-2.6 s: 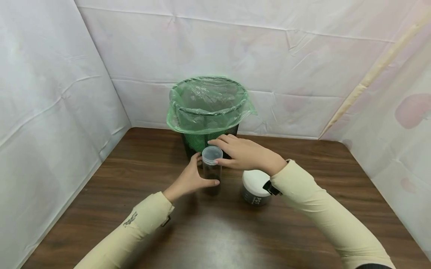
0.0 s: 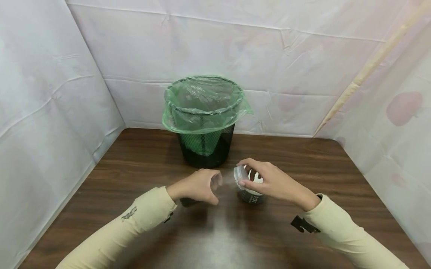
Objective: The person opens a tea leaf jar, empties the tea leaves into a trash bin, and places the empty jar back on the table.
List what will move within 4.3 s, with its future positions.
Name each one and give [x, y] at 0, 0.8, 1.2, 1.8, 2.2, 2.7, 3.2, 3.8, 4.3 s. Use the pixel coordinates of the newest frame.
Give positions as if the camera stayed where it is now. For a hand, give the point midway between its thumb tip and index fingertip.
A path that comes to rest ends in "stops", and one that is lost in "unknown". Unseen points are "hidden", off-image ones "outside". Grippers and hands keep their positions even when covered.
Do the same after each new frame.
small translucent jar lid: [240, 176] [240, 177] [242, 177] [242, 178] [241, 178] [243, 178] [247, 176] [280, 167] [297, 169]
right hand: [238, 176] [238, 179] [240, 171] [238, 174] [239, 171] [237, 180] [242, 178] [275, 166] [291, 169]

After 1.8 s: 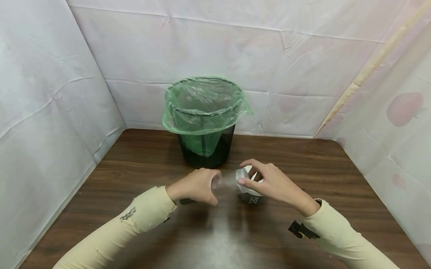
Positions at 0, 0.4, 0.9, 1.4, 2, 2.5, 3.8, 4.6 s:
tall clear plastic tea jar: [215, 185] [215, 185] [214, 185] [213, 185] [213, 185] [212, 185] [209, 185] [208, 148]
small translucent jar lid: [242, 179] [242, 179] [243, 179] [248, 176] [280, 167] [297, 170] [295, 177] [296, 180]
left hand: [215, 195] [215, 195] [216, 195] [214, 193] [213, 193] [212, 193] [210, 192] [208, 156]
right hand: [238, 175] [239, 172] [238, 181] [242, 179] [276, 167] [292, 170] [291, 179] [270, 103]

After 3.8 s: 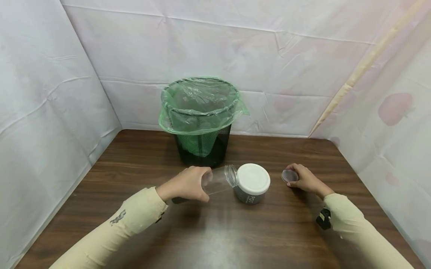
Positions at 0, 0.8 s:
tall clear plastic tea jar: [206, 185] [204, 148]
left hand: [207, 192] [204, 156]
right hand: [287, 178] [266, 103]

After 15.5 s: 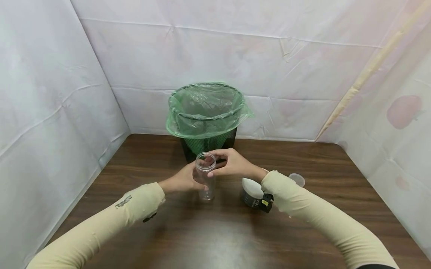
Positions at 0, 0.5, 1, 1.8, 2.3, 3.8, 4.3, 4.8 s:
short dark tub with white lid: [254, 191] [254, 191] [254, 191] [254, 191] [254, 191] [251, 181] [248, 182] [248, 183]
left hand: [208, 177] [207, 178] [206, 177] [198, 211] [243, 194] [255, 178] [251, 180] [251, 182]
right hand: [205, 166] [203, 166] [204, 165] [242, 163] [250, 175] [245, 170] [242, 170] [241, 173]

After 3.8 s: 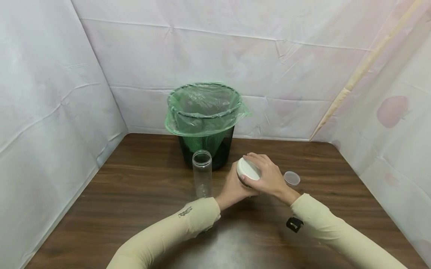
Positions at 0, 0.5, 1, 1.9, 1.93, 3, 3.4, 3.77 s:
short dark tub with white lid: [249, 177] [245, 178] [245, 179] [242, 182] [242, 181] [245, 185] [245, 185] [242, 179]
left hand: [252, 175] [248, 177] [248, 179] [245, 180] [245, 179] [250, 184] [250, 182] [246, 181]
right hand: [242, 167] [239, 167] [238, 170] [234, 174] [234, 173] [236, 180] [236, 173] [234, 169]

